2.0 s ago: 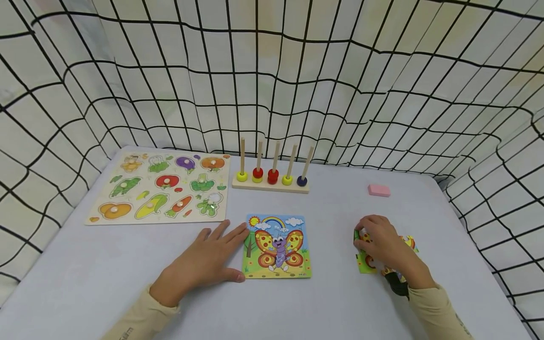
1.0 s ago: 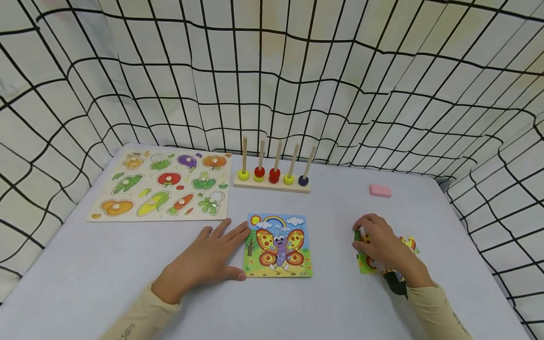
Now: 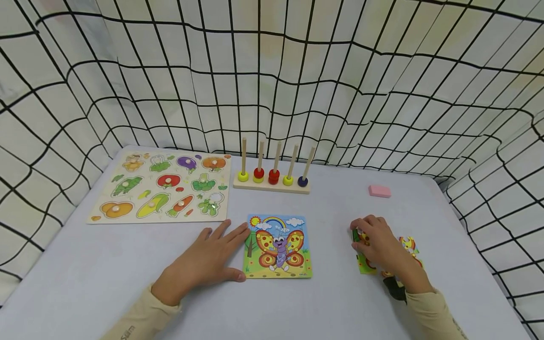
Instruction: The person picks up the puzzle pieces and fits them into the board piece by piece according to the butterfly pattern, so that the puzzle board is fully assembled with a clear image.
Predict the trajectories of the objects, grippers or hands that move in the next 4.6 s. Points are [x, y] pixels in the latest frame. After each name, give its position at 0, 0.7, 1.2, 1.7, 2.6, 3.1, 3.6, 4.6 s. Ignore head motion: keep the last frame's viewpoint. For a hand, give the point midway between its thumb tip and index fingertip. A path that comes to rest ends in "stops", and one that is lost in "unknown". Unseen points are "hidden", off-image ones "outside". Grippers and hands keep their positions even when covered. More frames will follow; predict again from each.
tree and wing puzzle piece: [360, 235] [360, 236] [360, 235] [359, 236] [327, 237] [303, 237] [281, 239] [263, 241]
right hand: [340, 237] [339, 237] [341, 235] [347, 232] [316, 232] [294, 231] [273, 234] [257, 238]

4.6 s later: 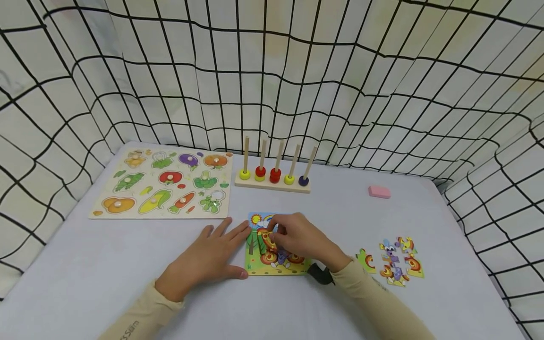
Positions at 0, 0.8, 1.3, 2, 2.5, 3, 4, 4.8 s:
right hand: [259, 235] [255, 234] [256, 235] [257, 235] [257, 237] [267, 235] [335, 227] [365, 227]

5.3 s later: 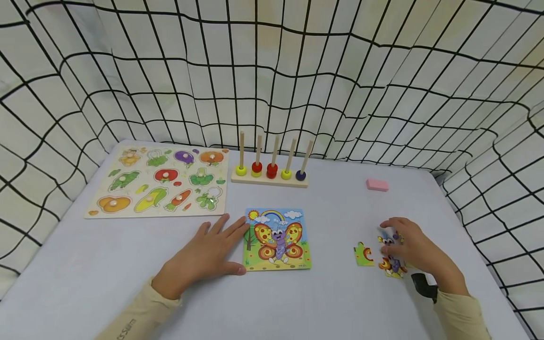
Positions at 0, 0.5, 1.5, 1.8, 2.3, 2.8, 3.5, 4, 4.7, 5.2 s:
butterfly face puzzle piece: [388, 241] [388, 241] [388, 241] [388, 240] [388, 240] [388, 240] [389, 237] [382, 234] [365, 232] [344, 228]
right hand: [368, 238] [367, 243] [367, 245] [367, 244] [366, 243] [367, 241] [371, 235] [366, 230] [349, 225] [329, 220]

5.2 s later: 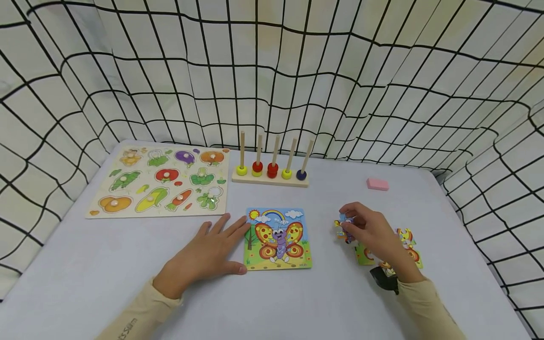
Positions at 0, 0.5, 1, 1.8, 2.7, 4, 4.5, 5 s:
butterfly face puzzle piece: [345, 228] [322, 225] [305, 226] [284, 231] [278, 232] stops
right hand: [330, 220] [308, 217] [291, 218] [273, 223] [264, 225] [265, 226] [268, 230] [271, 231]

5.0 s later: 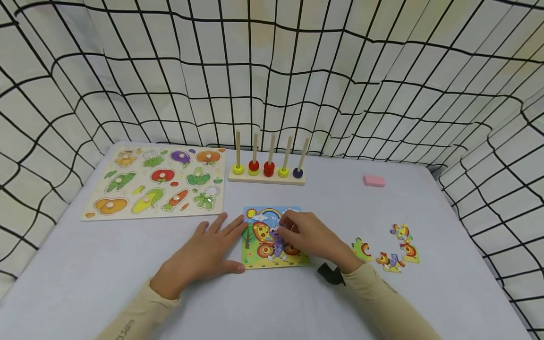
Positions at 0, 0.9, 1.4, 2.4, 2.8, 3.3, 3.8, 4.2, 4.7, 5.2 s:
right hand: [268, 230] [316, 217] [349, 205] [378, 220] [377, 224] [379, 226] [381, 228] [382, 229] [380, 228] [386, 226]

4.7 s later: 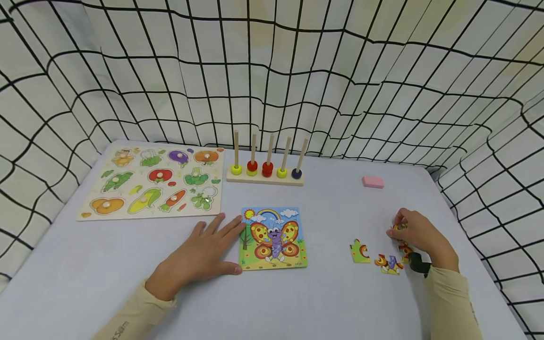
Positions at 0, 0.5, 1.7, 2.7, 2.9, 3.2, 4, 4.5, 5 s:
yellow spotted wing puzzle piece: [400, 228] [399, 226] [363, 223] [331, 230] [327, 230] [317, 230] [291, 230] stops
right hand: [378, 230] [384, 227] [353, 218] [322, 225] [318, 226] [309, 226] [285, 227] [279, 228] [279, 229]

